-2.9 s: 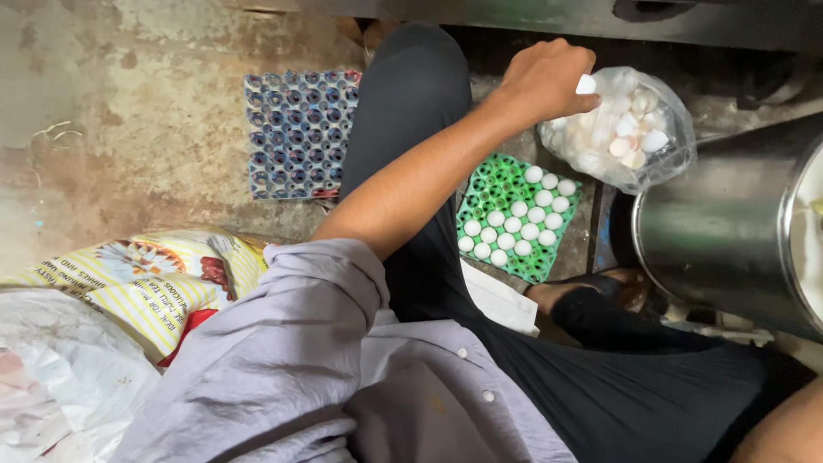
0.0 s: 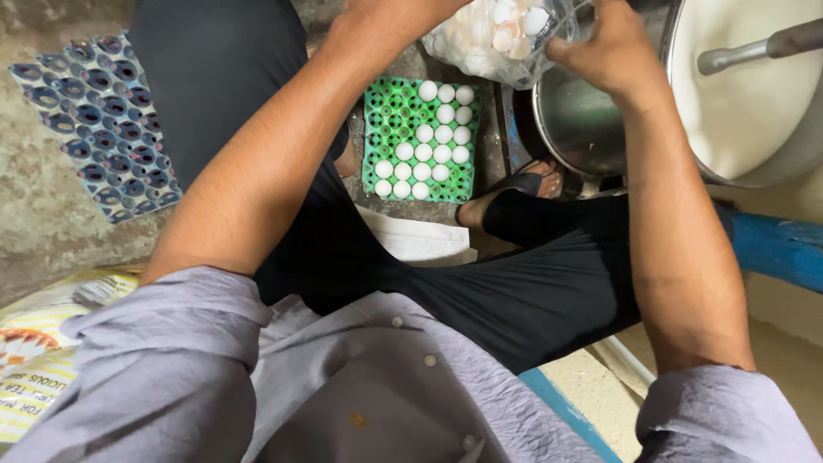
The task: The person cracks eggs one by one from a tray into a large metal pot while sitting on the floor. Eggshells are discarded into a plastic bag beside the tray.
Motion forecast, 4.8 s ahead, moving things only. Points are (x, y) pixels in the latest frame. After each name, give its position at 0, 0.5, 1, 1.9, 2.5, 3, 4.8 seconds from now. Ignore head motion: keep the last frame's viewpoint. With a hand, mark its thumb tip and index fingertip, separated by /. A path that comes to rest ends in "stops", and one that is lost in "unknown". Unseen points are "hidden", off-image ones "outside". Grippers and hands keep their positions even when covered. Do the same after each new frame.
white egg: hidden outside outside (763, 39) (707, 54) (755, 85) hidden
white egg: (404, 150) (404, 150) (404, 150) (404, 150) (453, 126) hidden outside
right hand: (552, 40)/outside (498, 28)/(499, 8) unknown

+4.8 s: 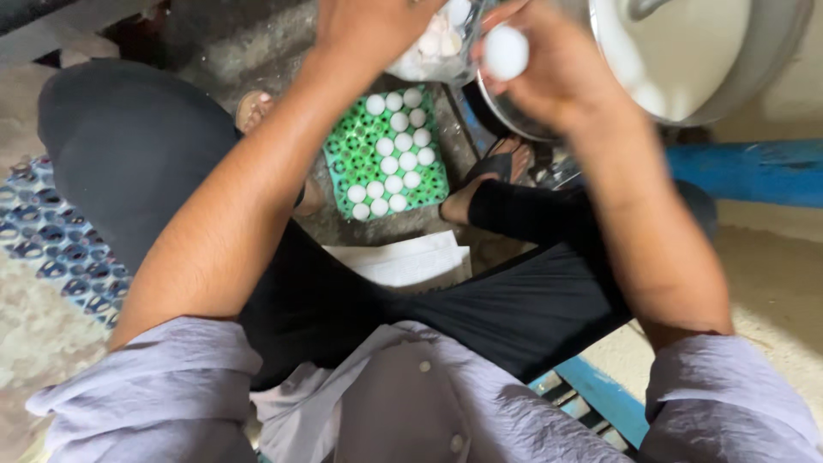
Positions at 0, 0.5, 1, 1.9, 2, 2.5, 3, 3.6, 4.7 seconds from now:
white egg: (505, 53) (595, 36) (677, 21) (641, 6) (641, 12) (667, 6) outside outside (461, 22)
white egg: (356, 194) (356, 194) (359, 172) (367, 100) (382, 58) hidden hidden hidden hidden
right hand: (516, 18)/(495, 26) (680, 17)/(665, 20) outside outside outside outside outside outside (455, 30)/(448, 20)

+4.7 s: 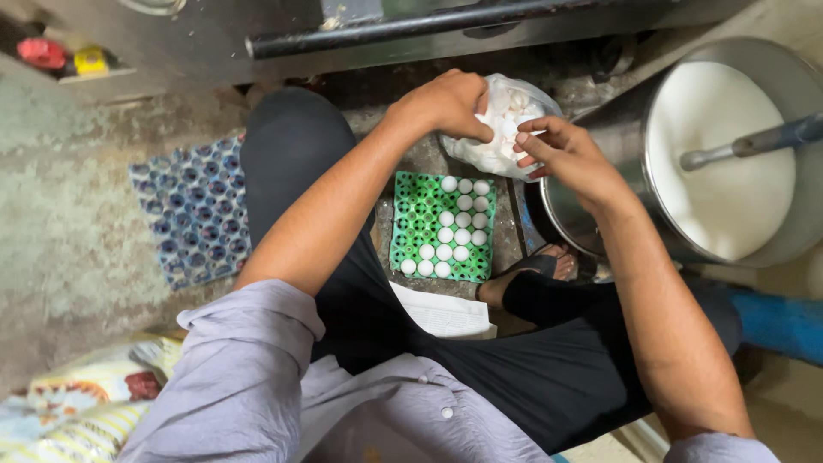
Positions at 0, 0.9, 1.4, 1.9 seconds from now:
left hand: (484, 138)/(472, 115) (62, 59)/(83, 49) unknown
right hand: (523, 137)/(520, 131) (475, 104)/(479, 91) (514, 65)/(477, 85) (663, 138)/(667, 127)

